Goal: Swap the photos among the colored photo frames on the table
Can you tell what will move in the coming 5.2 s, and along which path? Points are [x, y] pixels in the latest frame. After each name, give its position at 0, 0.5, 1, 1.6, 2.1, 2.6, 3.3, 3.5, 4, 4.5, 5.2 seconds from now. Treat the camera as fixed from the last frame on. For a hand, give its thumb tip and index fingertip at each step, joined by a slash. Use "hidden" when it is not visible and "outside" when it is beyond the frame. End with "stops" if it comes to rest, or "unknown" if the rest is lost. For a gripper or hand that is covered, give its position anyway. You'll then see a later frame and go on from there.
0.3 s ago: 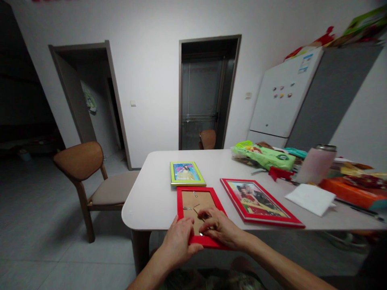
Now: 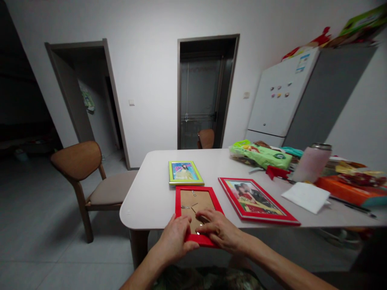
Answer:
red frame with purple photo: [198, 213] [198, 212] [203, 211] [220, 186] [258, 187] [251, 194] [256, 196] stops
lime green photo frame: [185, 172] [185, 172] [185, 172] [185, 172] [185, 172] [185, 172] [184, 181] [185, 183] [209, 207] [196, 225] [197, 217]
brown backing board with stand: hidden hidden hidden hidden hidden hidden hidden hidden [207, 204] [195, 223] [196, 217]
blue photo of woman in yellow dress: [184, 172] [184, 172] [184, 172] [184, 172] [184, 172] [184, 172] [184, 181] [187, 182] hidden hidden hidden
left hand: [199, 248]/[194, 221] [199, 248]/[195, 225] [218, 241]/[224, 229] [222, 203]/[215, 181] [248, 206]/[246, 192] [230, 209]/[226, 197] [176, 188]/[177, 186] [181, 192]/[179, 188] [218, 238]/[221, 212] [220, 255]/[230, 249] [208, 246]/[207, 224]
right hand: [210, 234]/[196, 235] [214, 248]/[200, 231] [241, 227]/[238, 220] [215, 221]/[203, 225] [277, 192]/[270, 189] [263, 190]/[259, 185] [187, 199]/[184, 193] [188, 197]/[187, 185] [229, 197]/[229, 185] [218, 223]/[216, 206] [215, 212]/[210, 205]

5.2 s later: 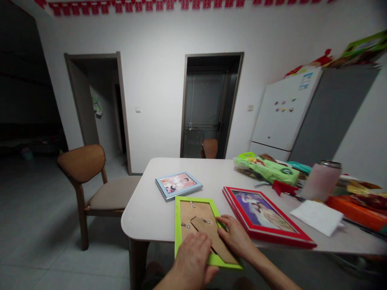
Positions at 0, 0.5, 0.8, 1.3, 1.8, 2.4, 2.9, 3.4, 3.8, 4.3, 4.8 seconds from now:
lime green photo frame: [201, 230] [200, 228] [200, 229] [200, 227] [201, 227] [208, 227] [207, 227] [211, 224] [210, 222] [209, 227] [207, 227]
brown backing board with stand: [201, 230] [199, 228] [199, 228] [200, 227] [201, 227] [189, 215] [153, 229] [156, 227] stops
blue photo of woman in yellow dress: hidden hidden hidden hidden hidden hidden [203, 223] [208, 222] [199, 212] [175, 219] [178, 221]
left hand: [213, 264]/[212, 238] [187, 240]/[183, 219] [185, 239]/[182, 218] [185, 238]/[181, 218] [187, 237]/[181, 217] [179, 213]/[176, 204] [142, 223]/[137, 211] [176, 225]/[173, 206] [216, 229]/[220, 208] [156, 223]/[154, 212] [164, 225]/[161, 215]
right hand: [220, 226]/[215, 217] [194, 205]/[192, 204] [193, 207]/[190, 204] [186, 219]/[186, 217] [205, 234]/[203, 219] [195, 221]/[191, 212] [223, 226]/[223, 214] [229, 220]/[229, 206] [221, 213]/[222, 200] [227, 223]/[224, 212] [224, 224]/[220, 215]

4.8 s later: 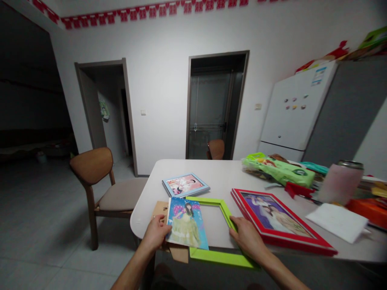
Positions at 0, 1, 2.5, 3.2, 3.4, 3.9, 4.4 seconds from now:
brown backing board with stand: [163, 228] [163, 228] [169, 225] [212, 224] stops
blue photo of woman in yellow dress: [186, 223] [222, 222] [216, 225] hidden hidden hidden hidden
left hand: [172, 227]/[169, 216] [224, 251]/[224, 247] [156, 244]/[164, 229] [217, 248]/[221, 239] [215, 251]/[220, 246] [215, 261]/[213, 241] [213, 262]/[208, 236]
right hand: [233, 227]/[229, 218] [220, 209]/[217, 206] [187, 232]/[184, 220] [231, 240]/[222, 228] [229, 239]/[222, 229] [224, 225]/[217, 219] [223, 217]/[218, 220]

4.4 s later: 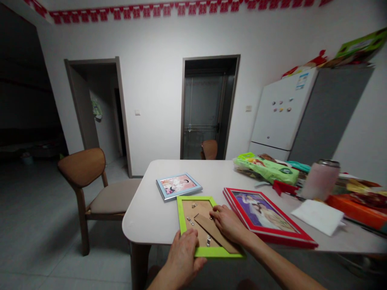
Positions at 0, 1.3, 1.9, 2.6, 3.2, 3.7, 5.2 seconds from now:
lime green photo frame: [203, 225] [206, 232] [206, 234] [206, 232] [203, 229] [221, 208] [264, 209]
brown backing board with stand: [203, 224] [204, 231] [204, 233] [204, 231] [204, 227] hidden hidden
left hand: [205, 262]/[200, 235] [203, 273]/[198, 240] [202, 274]/[198, 240] [200, 270]/[198, 240] [205, 272]/[204, 243] [224, 235]/[220, 223] [183, 211]/[183, 202]
right hand: [214, 217]/[210, 219] [196, 204]/[198, 205] [194, 220]/[195, 228] [203, 232]/[198, 236] [221, 246]/[210, 231] [228, 234]/[216, 232] [218, 224]/[210, 213]

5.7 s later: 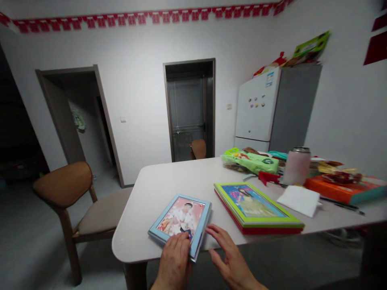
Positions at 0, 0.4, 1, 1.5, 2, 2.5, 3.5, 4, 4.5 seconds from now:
light blue photo frame: [181, 223] [173, 211] [187, 231] [187, 229] [188, 230] [190, 229] [188, 230] [188, 223] [195, 244]
brown backing board with stand: hidden [174, 210] [187, 228] [187, 228] [188, 228] [189, 228] [187, 229] [186, 222] [181, 214]
left hand: [184, 257]/[192, 240] [160, 205]/[157, 196] [174, 256]/[167, 237] [187, 261]/[183, 243] [207, 274]/[203, 244] [197, 268]/[195, 242] [186, 267]/[184, 244] [186, 257]/[183, 238] [173, 231]/[170, 217]
right hand: [211, 247]/[203, 228] [190, 228]/[188, 214] [194, 233]/[188, 227] [205, 243]/[198, 243] [209, 234]/[200, 225] [207, 226]/[202, 224] [181, 217]/[181, 223] [191, 222]/[192, 218] [189, 219]/[187, 217]

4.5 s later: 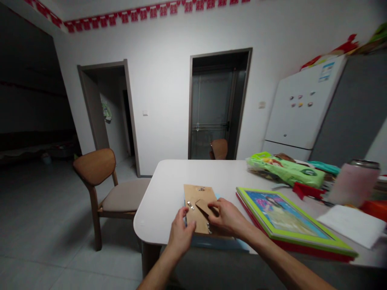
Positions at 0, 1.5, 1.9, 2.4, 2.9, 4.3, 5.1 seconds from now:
light blue photo frame: [215, 241] [216, 214] [213, 218] [215, 221] [212, 221] [210, 219] [215, 221]
brown backing board with stand: [202, 209] [161, 219] [161, 219] [161, 219] [161, 219] [161, 219] [181, 215]
pink photo of couple in white: hidden [211, 208] [190, 205] [186, 216] [183, 203] [209, 217] [211, 216]
left hand: [193, 223]/[190, 210] [231, 230]/[223, 205] [176, 211]/[177, 198] [172, 225]/[171, 216] [188, 224]/[190, 206] [213, 257]/[211, 230] [176, 237]/[177, 217]
right hand: [210, 216]/[207, 214] [227, 210]/[229, 198] [233, 218]/[233, 207] [225, 218]/[223, 207] [193, 204]/[188, 202] [220, 214]/[218, 205] [200, 231]/[191, 216]

